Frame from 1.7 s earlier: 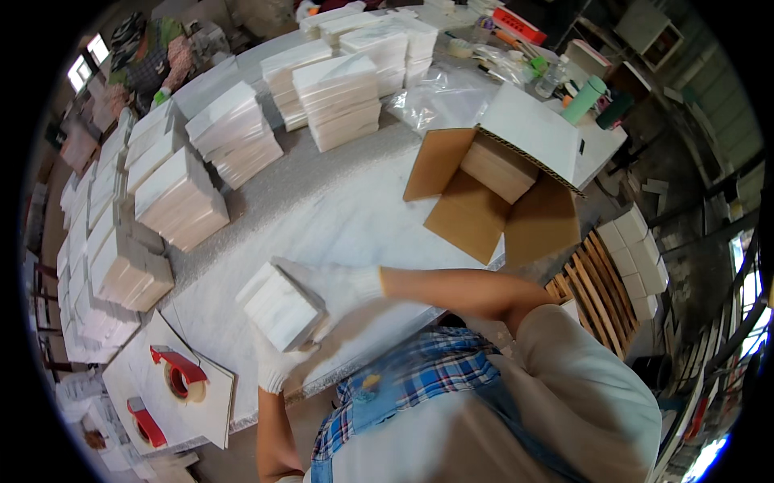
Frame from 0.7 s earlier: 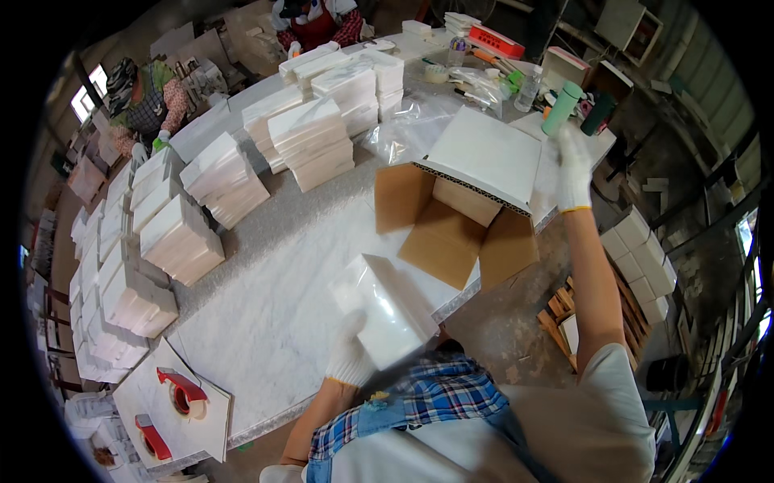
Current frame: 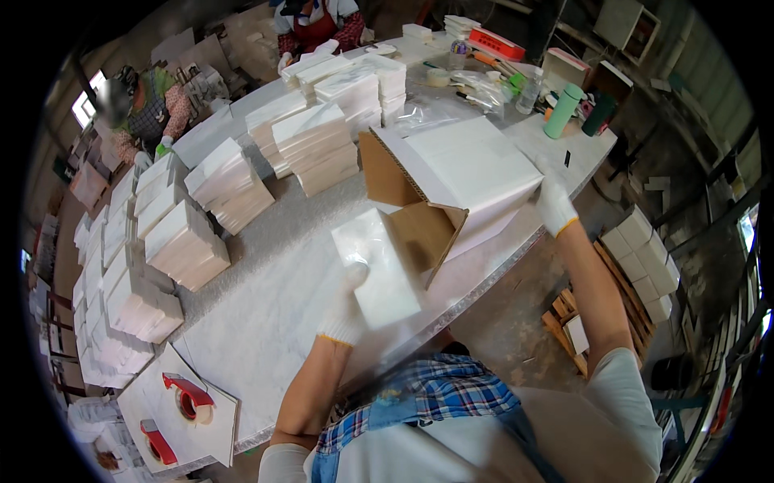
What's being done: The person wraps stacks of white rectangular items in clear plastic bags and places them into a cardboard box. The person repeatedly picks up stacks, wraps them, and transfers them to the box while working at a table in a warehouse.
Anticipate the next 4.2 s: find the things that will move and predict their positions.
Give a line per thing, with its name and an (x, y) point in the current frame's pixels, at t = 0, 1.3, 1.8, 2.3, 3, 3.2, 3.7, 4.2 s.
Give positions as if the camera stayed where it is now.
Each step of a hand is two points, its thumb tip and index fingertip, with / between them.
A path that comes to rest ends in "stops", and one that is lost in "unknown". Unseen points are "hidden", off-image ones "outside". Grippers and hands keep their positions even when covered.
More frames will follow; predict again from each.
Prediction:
plastic-wrapped stack of white tiles: (377, 268) hidden hidden hidden hidden hidden (467, 234) (467, 234)
white cardboard box with brown interior: (453, 193) (455, 180) (454, 180) (458, 180) (451, 188) (453, 185) (510, 154) (531, 166)
left hand: (362, 268)/(373, 249) (443, 176)/(454, 177) (451, 168)/(460, 173) (469, 208)/(467, 208) (398, 193)/(371, 175) (392, 194)/(386, 187) (420, 167)/(393, 159) (487, 157)/(479, 109)
right hand: (536, 160)/(519, 162) (489, 157)/(496, 131) (488, 158)/(499, 131) (491, 158)/(499, 131) (446, 210)/(458, 178) (456, 190)/(473, 175) (573, 133)/(564, 143) (580, 189)/(572, 177)

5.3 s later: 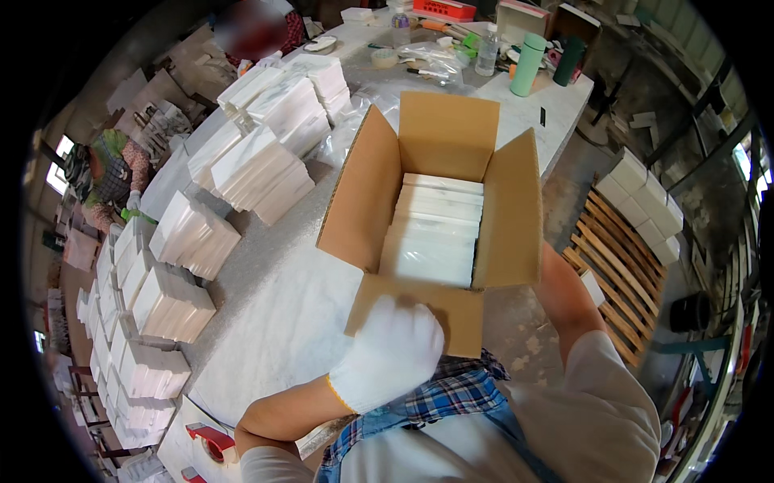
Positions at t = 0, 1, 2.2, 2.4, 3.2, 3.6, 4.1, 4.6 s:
white cardboard box with brown interior: (435, 217) (439, 215) (439, 212) (443, 209) (456, 169) (446, 160) (443, 169) (442, 169)
left hand: (424, 348)/(413, 326) (419, 294)/(416, 275) (388, 285)/(372, 269) (393, 285)/(376, 269) (437, 236)/(436, 235) (438, 233)/(424, 224) (262, 321)/(249, 318) (206, 399)/(201, 403)
right hand: (513, 192)/(499, 194) (472, 303)/(482, 268) (491, 225)/(533, 200) (481, 223)/(509, 206) (506, 166)/(503, 157) (488, 171)/(490, 142) (474, 216)/(475, 192) (471, 221)/(473, 195)

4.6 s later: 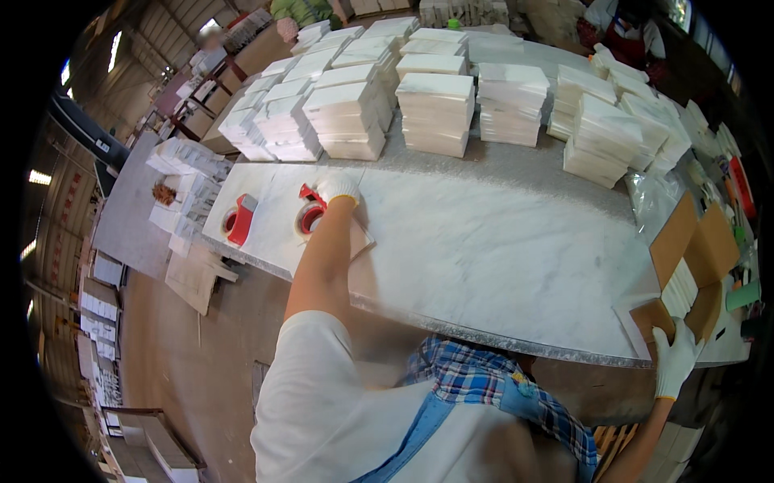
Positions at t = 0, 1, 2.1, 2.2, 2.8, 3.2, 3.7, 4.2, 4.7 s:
white cardboard box with brown interior: (683, 286) (685, 291) (671, 277) (671, 275) (682, 288) (689, 283) stops
white cardboard divider sheet: (353, 239) (336, 250) (389, 149) (418, 145) (703, 289) (683, 284) (685, 284) (687, 280) (686, 290)
left hand: (348, 186)/(338, 183) (311, 295)/(312, 255) (342, 199)/(343, 182) (360, 199)/(363, 180) (698, 326)/(707, 324) (691, 331)/(695, 326) (688, 331)/(692, 326) (688, 334)/(687, 324) (683, 329)/(669, 322)
right hand: (661, 332)/(675, 321) (671, 331)/(685, 319) (652, 326)/(668, 315) (647, 322)/(663, 311) (651, 326)/(675, 313) (661, 325)/(684, 311) (645, 326)/(687, 305) (642, 335)/(667, 320) (646, 337)/(659, 337)

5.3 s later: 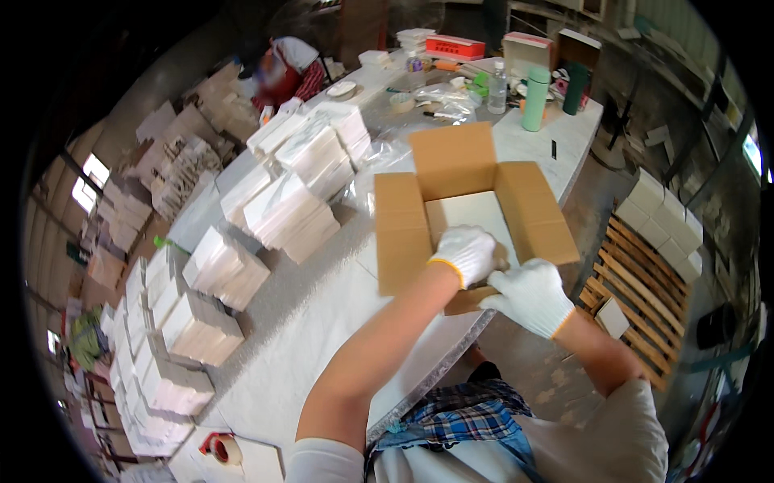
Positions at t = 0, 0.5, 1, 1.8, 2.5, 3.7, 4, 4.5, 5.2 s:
white cardboard box with brown interior: (469, 220) (478, 215) (484, 224) (488, 230) stops
white cardboard divider sheet: (469, 226) (485, 234) stops
clear plastic wrapping sheet: (381, 163) (381, 163) (381, 163) (381, 163) (381, 181) (375, 199) (385, 196) (407, 170) (389, 150)
left hand: (503, 266)/(487, 259) (524, 272)/(519, 262) outside (343, 236)/(339, 235) (370, 209)/(365, 213) (336, 236)/(338, 239) (355, 216)/(348, 228) (398, 186)/(382, 198) (373, 127)/(370, 138)
right hand: (488, 303)/(504, 289) (494, 284)/(504, 278) (511, 282)/(518, 261) (407, 363)/(400, 349) stops

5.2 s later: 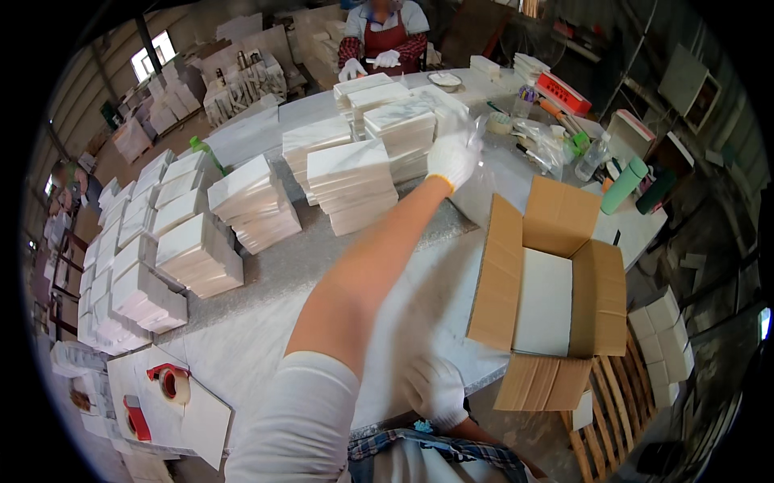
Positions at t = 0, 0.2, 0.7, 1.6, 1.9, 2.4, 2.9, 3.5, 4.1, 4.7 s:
clear plastic wrapping sheet: (469, 163) (468, 152) (356, 198) (268, 296) (275, 310) (279, 309) (277, 313) (277, 303) (289, 359) (303, 356)
left hand: (478, 139)/(468, 147) (477, 79)/(477, 88) (258, 187)/(263, 181) (123, 343)/(122, 351) (136, 320)/(116, 320) (289, 301)/(286, 294) (298, 325)/(289, 313) (355, 361)/(352, 345) (311, 374)/(307, 360) (267, 373)/(240, 360)
right hand: (408, 384)/(407, 370) (409, 383)/(407, 370) (411, 379)/(410, 368) (414, 370)/(414, 356) (390, 315)/(402, 282) (369, 347)/(377, 317) (377, 362)/(384, 337) (390, 265)/(394, 258) (371, 358)/(386, 337) (375, 327)/(376, 317)

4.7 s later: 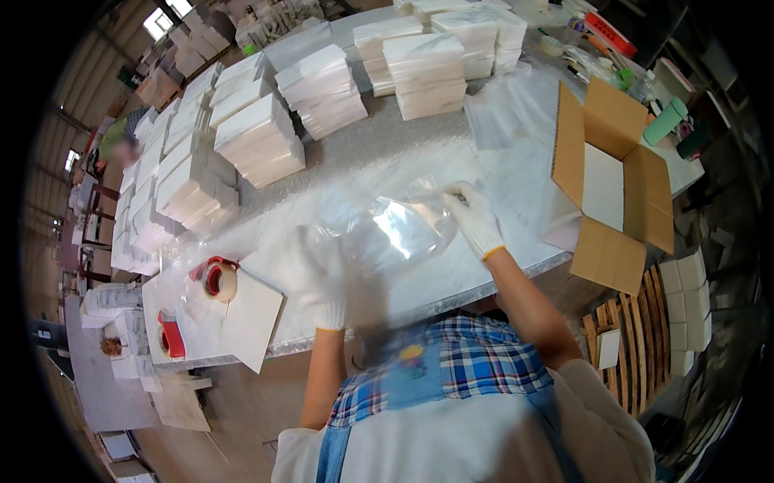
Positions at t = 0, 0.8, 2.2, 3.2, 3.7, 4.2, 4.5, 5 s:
clear plastic wrapping sheet: (369, 229) (346, 248) (356, 234) (357, 233) (351, 236) stops
left hand: (334, 241)/(305, 228) (375, 243)/(381, 242) (411, 204)/(394, 196) (482, 260)/(461, 234) (483, 275)/(467, 245) (488, 283)/(472, 257) (487, 289)/(470, 254) (486, 291)/(471, 253)
right hand: (446, 199)/(445, 192) (434, 238)/(435, 216) (562, 298)/(565, 279) (466, 316)/(469, 308) (465, 320)/(469, 311) (433, 267)/(428, 254) (429, 201)/(434, 171) (412, 169)/(410, 139)

